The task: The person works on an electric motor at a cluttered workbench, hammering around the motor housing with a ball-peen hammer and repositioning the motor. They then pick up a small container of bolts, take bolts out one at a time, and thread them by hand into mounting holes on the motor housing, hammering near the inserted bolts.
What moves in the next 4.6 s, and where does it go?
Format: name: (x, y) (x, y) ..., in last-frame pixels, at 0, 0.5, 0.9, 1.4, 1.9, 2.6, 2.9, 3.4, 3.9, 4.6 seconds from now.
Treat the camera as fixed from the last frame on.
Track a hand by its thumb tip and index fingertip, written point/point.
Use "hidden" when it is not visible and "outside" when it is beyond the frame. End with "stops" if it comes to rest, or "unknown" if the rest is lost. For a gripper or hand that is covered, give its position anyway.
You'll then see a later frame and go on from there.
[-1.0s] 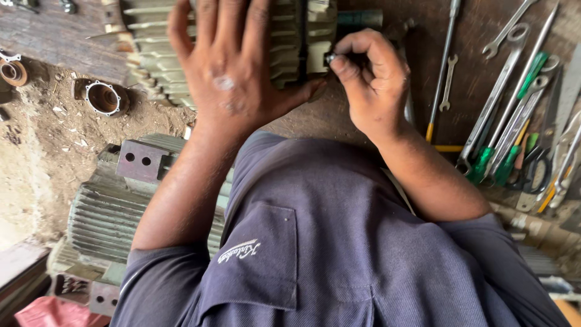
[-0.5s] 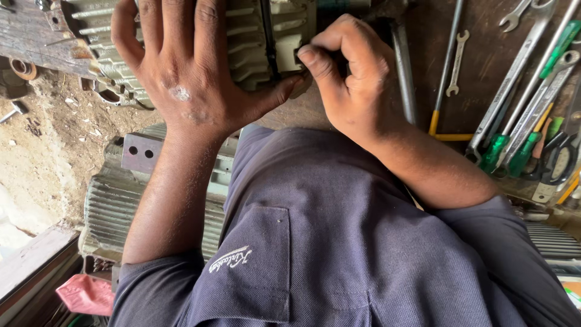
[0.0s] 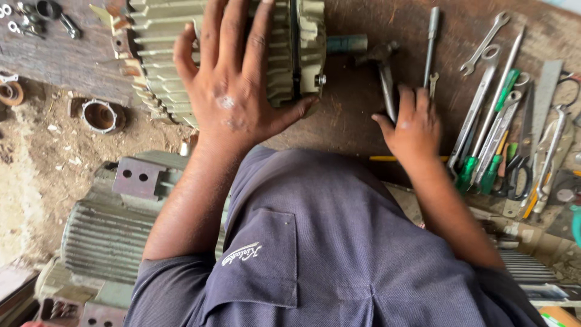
metal hammer with dark handle: (386, 80) (457, 64) outside outside outside outside outside outside outside (382, 93)
left hand: (300, 106)/(260, 5) (311, 96)/outside (314, 94)/outside (313, 96)/(275, 2) (315, 92)/(275, 4) (316, 90)/(275, 2) (316, 93)/(276, 4) (317, 92)/(276, 5) (317, 92)/(274, 6) (300, 107)/(264, 16)
right hand: (378, 117)/(403, 89) (450, 93)/(436, 86) (414, 5)/(437, 2) outside outside/(426, 2) (403, 5)/(409, 10) outside/(413, 3) (402, 1)/(411, 13) (439, 33)/(432, 43) (361, 107)/(372, 92)

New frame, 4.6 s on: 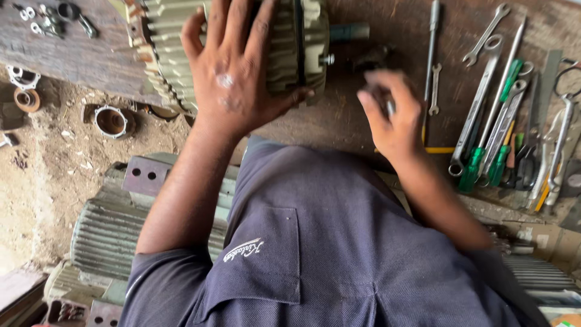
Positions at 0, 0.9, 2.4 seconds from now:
metal hammer with dark handle: (382, 80) hidden (379, 47)
left hand: (302, 93)/(266, 0) (296, 95)/(259, 23) (299, 91)/(259, 18)
right hand: (362, 95)/(372, 79) (333, 68)/(338, 66) (330, 57)/(334, 62)

